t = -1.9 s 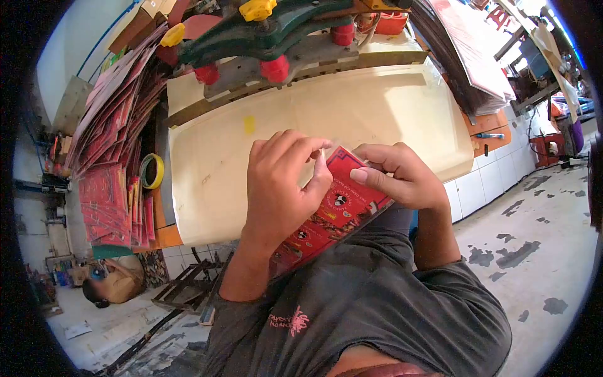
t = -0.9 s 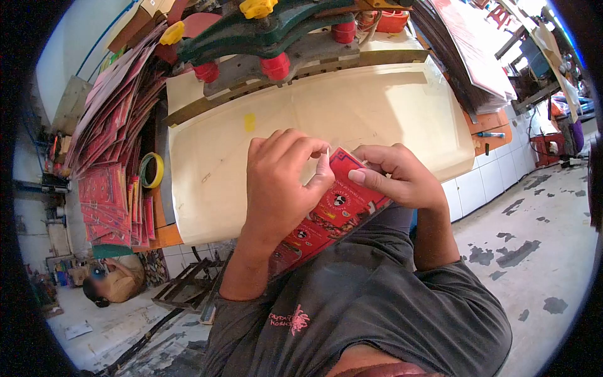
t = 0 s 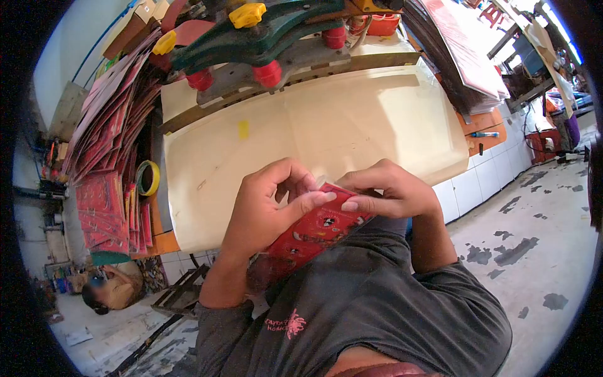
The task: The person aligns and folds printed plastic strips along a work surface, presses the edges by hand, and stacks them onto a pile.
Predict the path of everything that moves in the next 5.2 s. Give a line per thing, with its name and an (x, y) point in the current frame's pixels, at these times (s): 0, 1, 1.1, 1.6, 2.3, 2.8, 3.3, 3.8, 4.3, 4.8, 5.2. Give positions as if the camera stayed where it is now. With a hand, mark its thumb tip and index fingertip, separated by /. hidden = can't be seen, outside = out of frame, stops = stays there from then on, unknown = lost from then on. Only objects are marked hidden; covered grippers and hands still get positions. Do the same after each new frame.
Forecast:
long red printed strip in clear plastic: (303, 240) (292, 281) (292, 281) (282, 292) (276, 301) (324, 262) (372, 217) (422, 260) (418, 196) (389, 179) (389, 174)
left hand: (324, 200)/(307, 193) (339, 275)/(326, 266) (340, 277)/(327, 267) (343, 290)/(328, 276) (338, 301)/(323, 284) (274, 311)/(268, 293) (109, 243)/(120, 247) (104, 294)/(111, 294) (138, 277)/(128, 273) (257, 238)/(235, 210) (326, 227)/(325, 212)
right hand: (349, 204)/(335, 194) (361, 258)/(343, 256) (362, 259)/(344, 257) (369, 263)/(345, 262) (367, 272)/(347, 272) (377, 255)/(353, 250) (474, 179)/(461, 170) (537, 178)/(531, 164) (526, 149)/(520, 130) (491, 91)/(473, 75) (488, 60)/(474, 35)

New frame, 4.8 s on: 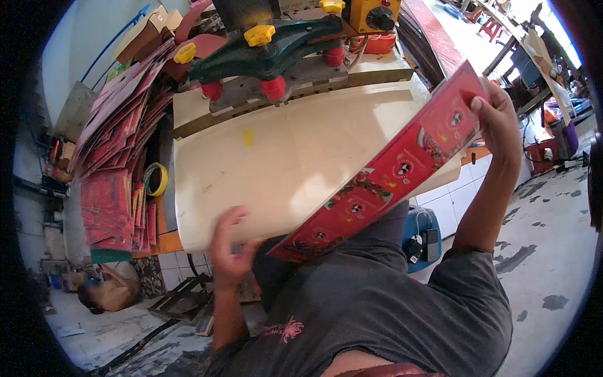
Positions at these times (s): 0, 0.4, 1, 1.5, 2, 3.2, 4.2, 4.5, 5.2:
long red printed strip in clear plastic: (382, 184) (380, 178) (307, 163) (204, 204) (273, 169) (316, 183) (317, 177) (315, 172) (306, 147)
left hand: (259, 236)/(239, 210) (324, 229)/(323, 216) (282, 217)/(285, 218) (195, 229)/(191, 201) (166, 204)/(169, 193) (152, 193)/(156, 187) (157, 177)/(164, 179) (156, 177)/(163, 178) (149, 188)/(155, 181)
right hand: (473, 99)/(458, 86) (468, 70)/(458, 49) (400, 146)/(382, 139) (377, 219)/(345, 184) (422, 142)/(406, 139) (456, 127)/(448, 136) (444, 116)/(433, 120) (436, 112)/(424, 117) (428, 110)/(423, 113)

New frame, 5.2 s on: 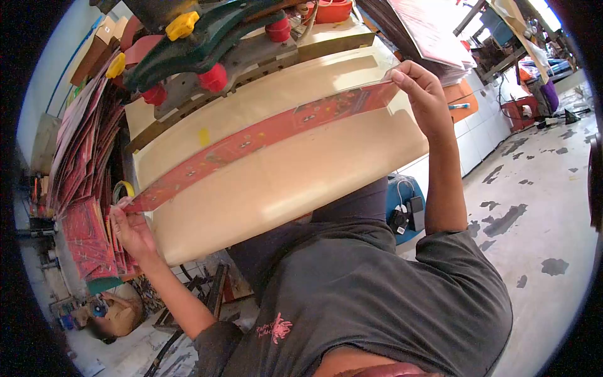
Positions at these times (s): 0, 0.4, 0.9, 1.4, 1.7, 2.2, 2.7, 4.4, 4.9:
long red printed strip in clear plastic: (259, 137) (258, 134) (253, 109) (252, 110) (247, 111) (236, 120) (229, 121) (243, 113) (243, 113)
left hand: (116, 211)/(121, 203) (141, 200)/(137, 193) (148, 162)/(147, 157) (145, 165)/(143, 161) (145, 164)/(143, 161) (145, 167)/(143, 163) (143, 167)/(141, 163) (151, 187)/(148, 181) (151, 188)/(147, 181)
right hand: (395, 75)/(389, 79) (383, 93)/(378, 90) (365, 68)/(361, 62) (362, 69)/(360, 64) (361, 68)/(360, 62) (357, 67)/(358, 61) (360, 66)/(358, 59) (367, 80)/(364, 72) (368, 79)/(364, 72)

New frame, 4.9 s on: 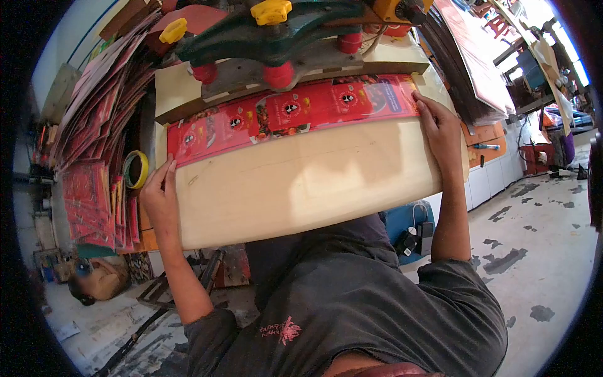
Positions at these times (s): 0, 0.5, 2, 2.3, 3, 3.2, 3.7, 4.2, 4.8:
long red printed strip in clear plastic: (294, 108) (294, 108) (295, 108) (293, 107) (283, 120) (282, 124) (292, 124) (304, 130) (304, 140)
left hand: (172, 165)/(168, 157) (171, 165)/(168, 159) (186, 160)/(173, 142) (186, 161)/(168, 141) (162, 165)/(151, 147) (159, 166)/(143, 149) (161, 169)/(155, 156) (140, 176)/(142, 175) (136, 188)/(140, 192)
right hand: (422, 104)/(418, 95) (422, 105)/(418, 96) (415, 92)/(414, 86) (420, 91)/(421, 78) (429, 93)/(424, 84) (428, 94)/(426, 83) (433, 92)/(432, 88) (445, 93)/(442, 100) (450, 98)/(444, 103)

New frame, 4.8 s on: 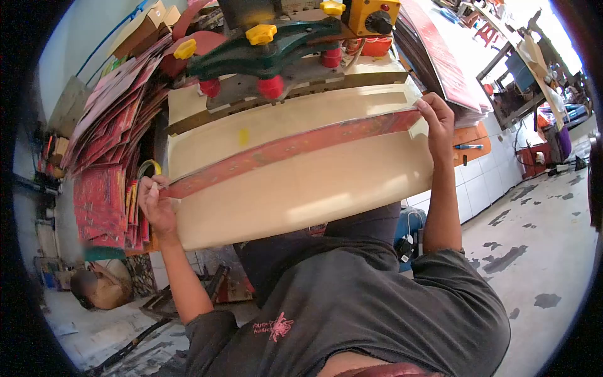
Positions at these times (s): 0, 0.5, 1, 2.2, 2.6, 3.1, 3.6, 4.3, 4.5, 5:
long red printed strip in clear plastic: (294, 145) (278, 155) (276, 158) (256, 156) (259, 151) (267, 150) (286, 148) (276, 149) (264, 150) (264, 154)
left hand: (153, 186)/(156, 191) (154, 190)/(158, 192) (154, 191)/(161, 193) (171, 182)/(170, 174) (166, 181)/(169, 173) (164, 179)/(168, 171) (167, 183)/(171, 176) (171, 182)/(173, 179) (174, 183)/(176, 180) (176, 184)/(179, 183)
right hand: (420, 103)/(416, 109) (394, 121)/(399, 118) (300, 138)/(309, 133) (158, 177)/(161, 171) (163, 187)/(152, 179) (150, 176)/(153, 167) (155, 176)/(161, 171) (198, 165)/(199, 157) (265, 131)/(265, 124) (228, 164)/(225, 162)

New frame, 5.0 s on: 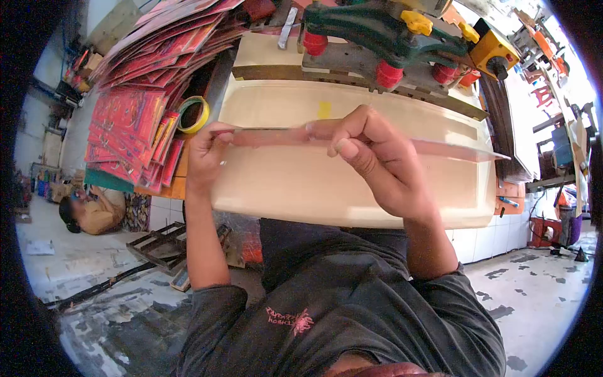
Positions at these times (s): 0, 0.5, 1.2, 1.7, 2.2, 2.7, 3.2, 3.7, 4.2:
long red printed strip in clear plastic: (363, 141) (379, 148) (386, 152) (394, 148) (344, 156) (337, 133) (338, 133) (341, 135) (361, 153)
thin clear plastic offcut: hidden hidden (396, 141) (497, 156) (538, 202) (549, 205) (392, 263) hidden hidden
left hand: (230, 134)/(233, 133) (232, 134)/(234, 132) (229, 132)/(232, 132) (216, 130)/(219, 133) (188, 123)/(192, 116) (194, 114)/(198, 109) (194, 113)/(200, 108) (188, 115)/(195, 111) (183, 123)/(195, 107)
right hand: (342, 141)/(338, 137) (487, 110)/(485, 109) (405, 149)/(408, 142) (532, 148)/(524, 147) (570, 218)/(567, 218) (558, 211)/(556, 210) (433, 271)/(427, 261) (469, 161)/(472, 152) (501, 166)/(490, 152)

